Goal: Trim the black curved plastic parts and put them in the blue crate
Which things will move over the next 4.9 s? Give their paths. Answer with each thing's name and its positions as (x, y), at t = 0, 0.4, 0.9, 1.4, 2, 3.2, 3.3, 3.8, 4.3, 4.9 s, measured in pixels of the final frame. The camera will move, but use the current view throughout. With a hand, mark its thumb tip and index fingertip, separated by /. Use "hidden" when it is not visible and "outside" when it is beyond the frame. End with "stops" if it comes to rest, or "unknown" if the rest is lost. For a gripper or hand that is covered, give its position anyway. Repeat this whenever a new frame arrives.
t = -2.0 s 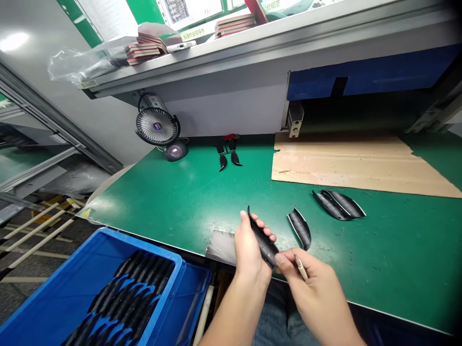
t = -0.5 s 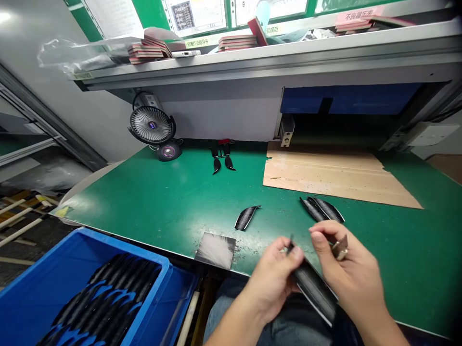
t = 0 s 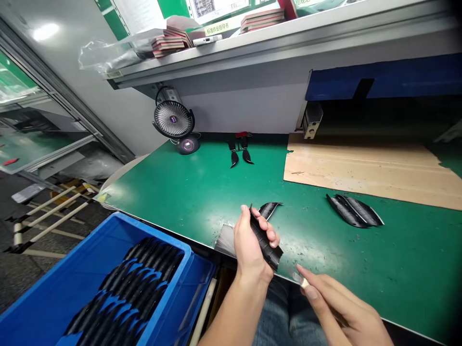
black curved plastic part: (266, 241) (265, 246) (264, 246) (265, 246) (251, 203) (257, 207) stops
long black curved plastic part: (345, 211) (345, 211) (345, 211) (345, 211) (345, 211) (282, 250) (282, 250) (276, 258) (277, 259) (276, 250)
cream-handled trimming knife: (304, 283) (293, 282) (293, 278) (319, 273) (347, 267) (311, 277) (310, 277) (304, 277) (304, 274) (351, 293)
left hand: (246, 205)/(256, 214) (243, 205)/(259, 220) (242, 210)/(260, 227) (243, 209)/(253, 218) (257, 184)/(256, 191) (253, 213)/(256, 237) (251, 214)/(255, 239) (247, 224)/(253, 254) (248, 226)/(254, 258) (249, 218)/(250, 246)
right hand: (307, 294)/(296, 273) (299, 293)/(291, 299) (301, 287)/(292, 290) unknown

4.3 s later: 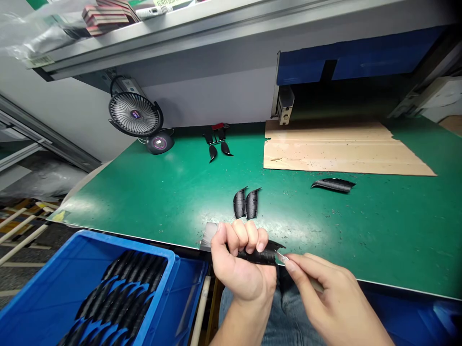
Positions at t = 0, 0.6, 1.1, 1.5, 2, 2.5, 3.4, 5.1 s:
long black curved plastic part: (258, 253) (256, 243) (310, 211) (317, 223) stops
long black curved plastic part: (334, 185) (334, 185) (334, 185) (336, 174) (265, 232) (268, 253) (265, 249) hidden
cream-handled trimming knife: (286, 260) (328, 271) (351, 223) (365, 173) (320, 252) (293, 262) (298, 257) hidden
left hand: (222, 225)/(232, 258) (223, 216)/(229, 245) (286, 199)/(274, 194) (310, 211)/(292, 203) (235, 197)/(243, 220) (223, 221)/(241, 252) (227, 219)/(242, 248) (249, 232)/(244, 222)
right hand: (290, 268)/(285, 276) (297, 263)/(290, 249) (337, 217)/(331, 218) (358, 173)/(361, 171) (312, 257)/(299, 235) (296, 267)/(278, 241) (309, 273)/(287, 248) unknown

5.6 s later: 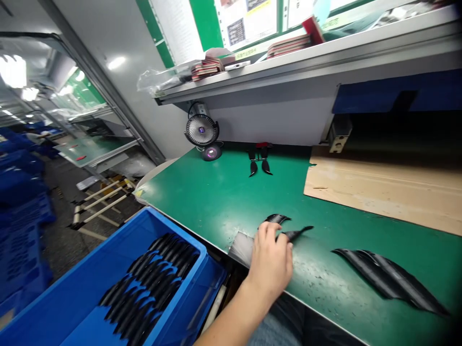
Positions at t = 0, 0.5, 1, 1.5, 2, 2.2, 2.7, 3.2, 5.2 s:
black curved plastic part: (292, 235) (247, 281) (245, 258) (239, 268) (230, 252) (230, 252) (245, 269) (234, 263) (301, 259)
left hand: (288, 248)/(290, 248) (238, 264)/(239, 268) (212, 222)/(214, 223) (211, 224)/(214, 225) (211, 224)/(215, 225) (212, 224)/(216, 225) (213, 224)/(216, 226) (212, 225)/(216, 226) (237, 234)/(240, 233)

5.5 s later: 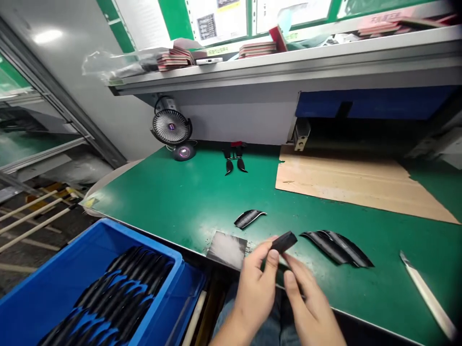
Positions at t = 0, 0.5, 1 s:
black curved plastic part: (284, 243) (321, 263) (336, 272)
left hand: (278, 253)/(287, 242) (299, 267)/(314, 262) (317, 276)/(325, 271)
right hand: (289, 272)/(286, 252) (364, 286)/(360, 270) (351, 281)/(364, 252)

